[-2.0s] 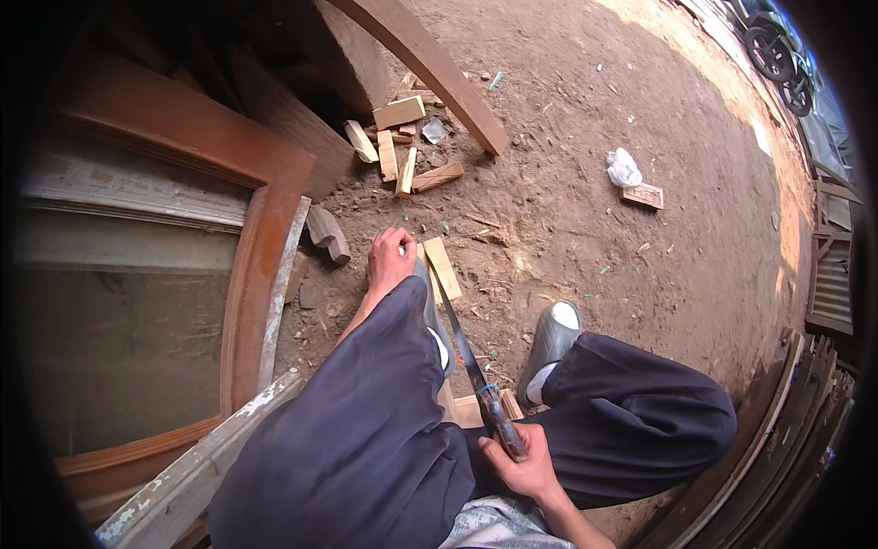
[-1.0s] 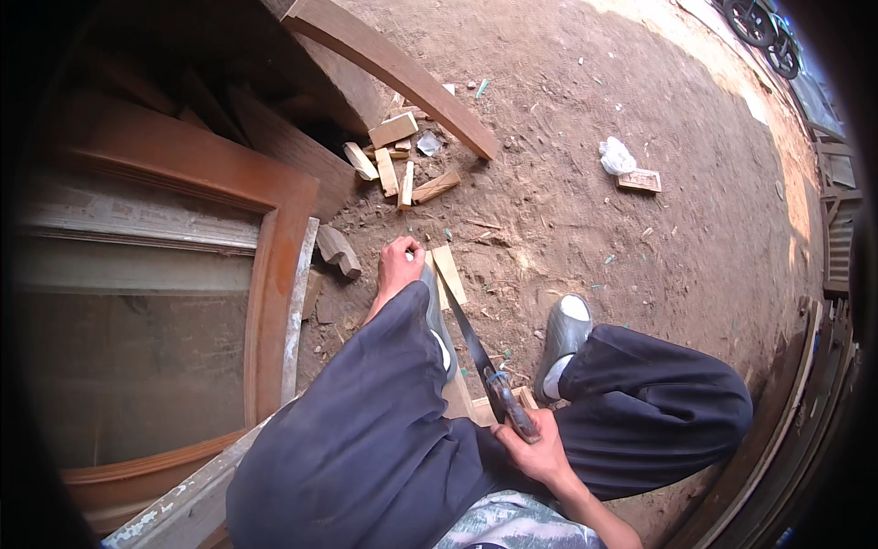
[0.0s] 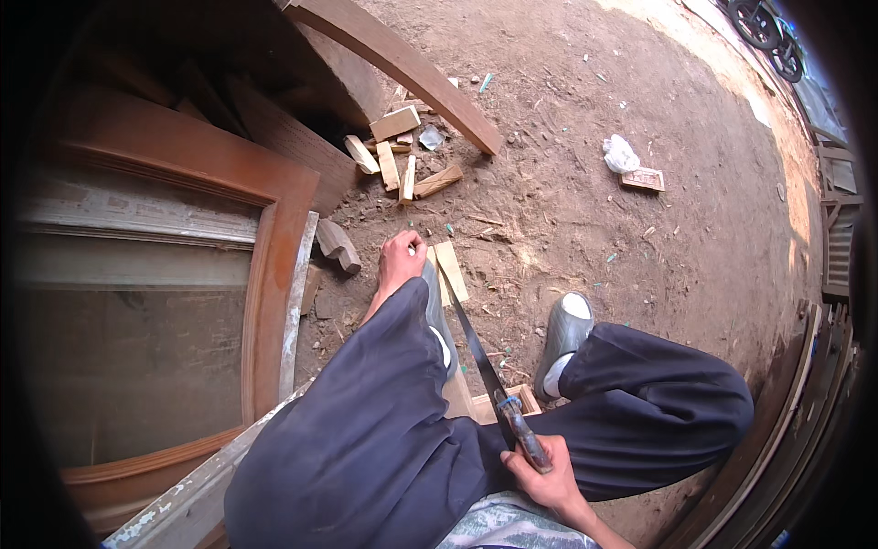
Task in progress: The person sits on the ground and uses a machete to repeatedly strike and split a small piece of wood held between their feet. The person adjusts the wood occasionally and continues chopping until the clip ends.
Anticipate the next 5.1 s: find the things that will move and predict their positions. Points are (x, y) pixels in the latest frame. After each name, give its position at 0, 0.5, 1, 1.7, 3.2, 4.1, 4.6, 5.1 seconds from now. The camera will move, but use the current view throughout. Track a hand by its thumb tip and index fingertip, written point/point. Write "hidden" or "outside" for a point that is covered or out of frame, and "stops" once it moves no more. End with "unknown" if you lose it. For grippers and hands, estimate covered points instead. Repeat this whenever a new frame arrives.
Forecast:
hand saw with dark blade and worn handle: (488, 376) (489, 367) (488, 365) (481, 367) (474, 342) (476, 347) (480, 375) (487, 382)
left hand: (420, 243)/(418, 246) (409, 231)/(421, 222) (405, 341)/(408, 326) (426, 248)/(429, 240) (419, 246)/(419, 247) stops
right hand: (501, 451)/(523, 465) (504, 446)/(526, 461) (504, 436)/(527, 451) (496, 443)/(515, 457) (488, 413)/(507, 428) (487, 418)/(506, 433) (493, 446)/(515, 461) (497, 451)/(518, 465)

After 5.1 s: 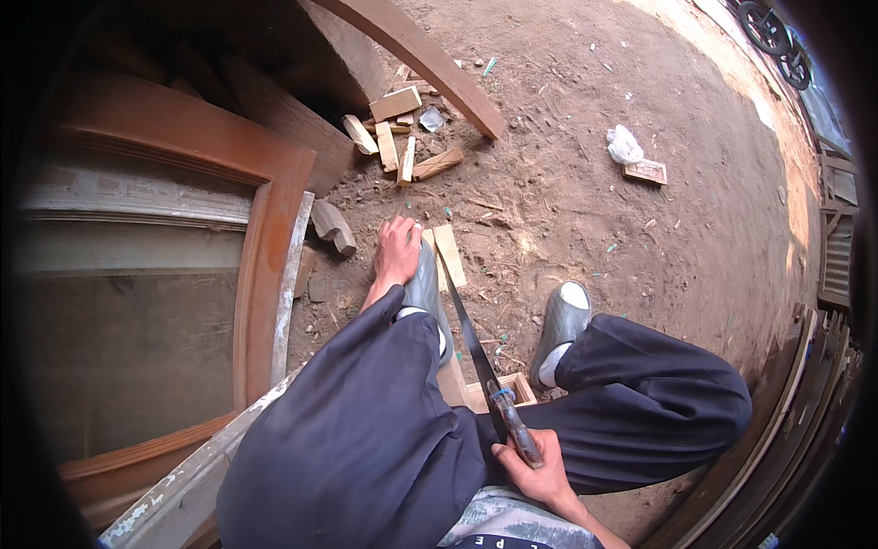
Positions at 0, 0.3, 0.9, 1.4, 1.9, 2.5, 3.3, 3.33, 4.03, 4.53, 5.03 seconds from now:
hand saw with dark blade and worn handle: (484, 371) (474, 338) (488, 367) (485, 364) (486, 362) (477, 347) (474, 346) (475, 355) (476, 338) (471, 341) (479, 363)
right hand: (494, 442)/(514, 457) (486, 410)/(503, 425) (497, 436)/(517, 451) (492, 435)/(512, 450) (493, 427)/(512, 443) (488, 420)/(507, 435) (487, 421)/(506, 436) (484, 425)/(505, 439) (487, 400)/(508, 418) (481, 410)/(499, 427) (486, 437)/(509, 452)

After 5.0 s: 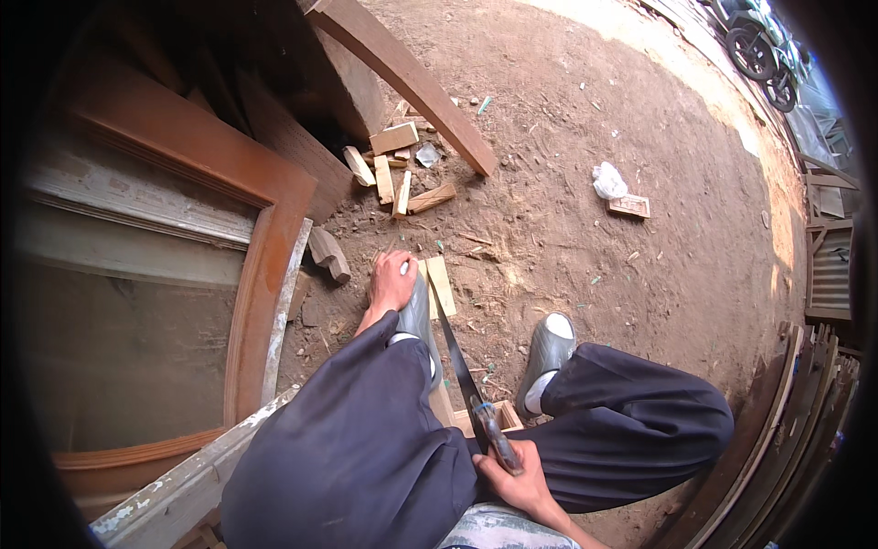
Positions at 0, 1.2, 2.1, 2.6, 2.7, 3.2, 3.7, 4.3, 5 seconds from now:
hand saw with dark blade and worn handle: (468, 387) (465, 385) (471, 395) (470, 383) (458, 372) (468, 371) (472, 393) (465, 364) (474, 388)
right hand: (475, 457)/(498, 471) (470, 451)/(492, 467) (480, 465)/(500, 480) (479, 447)/(497, 463) (465, 437)/(486, 453) (475, 434)/(495, 448) (482, 465)/(505, 479) (472, 420)/(487, 435) (482, 461)/(489, 448)

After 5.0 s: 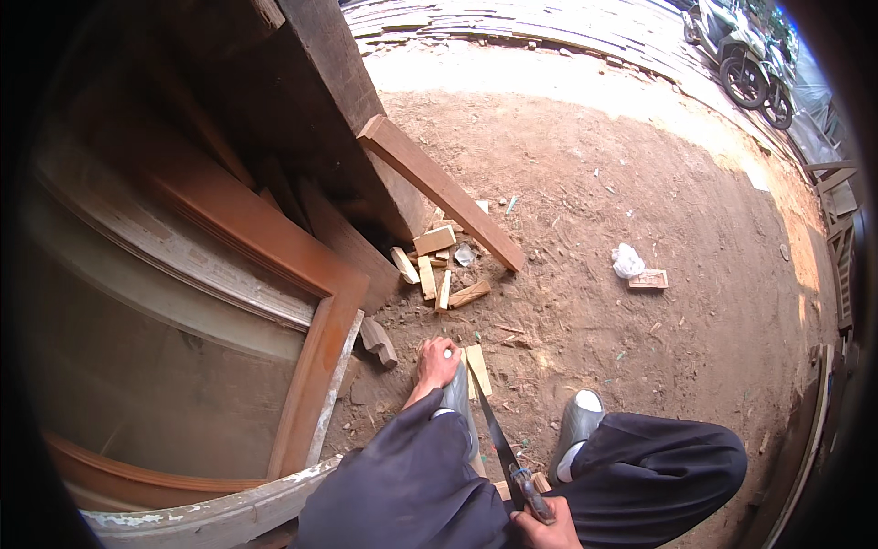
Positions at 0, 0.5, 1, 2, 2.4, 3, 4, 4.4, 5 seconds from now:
hand saw with dark blade and worn handle: (505, 454) (498, 427) (493, 433) (503, 453) (501, 452) (498, 435) (496, 451) (504, 448) (508, 447)
right hand: (510, 517)/(518, 506) (509, 481)/(522, 493) (498, 484)/(511, 498) (508, 513)/(523, 524) (507, 506)/(523, 519) (508, 490)/(525, 503) (503, 508)/(520, 519) (511, 506)/(529, 516) (520, 501)/(537, 513)

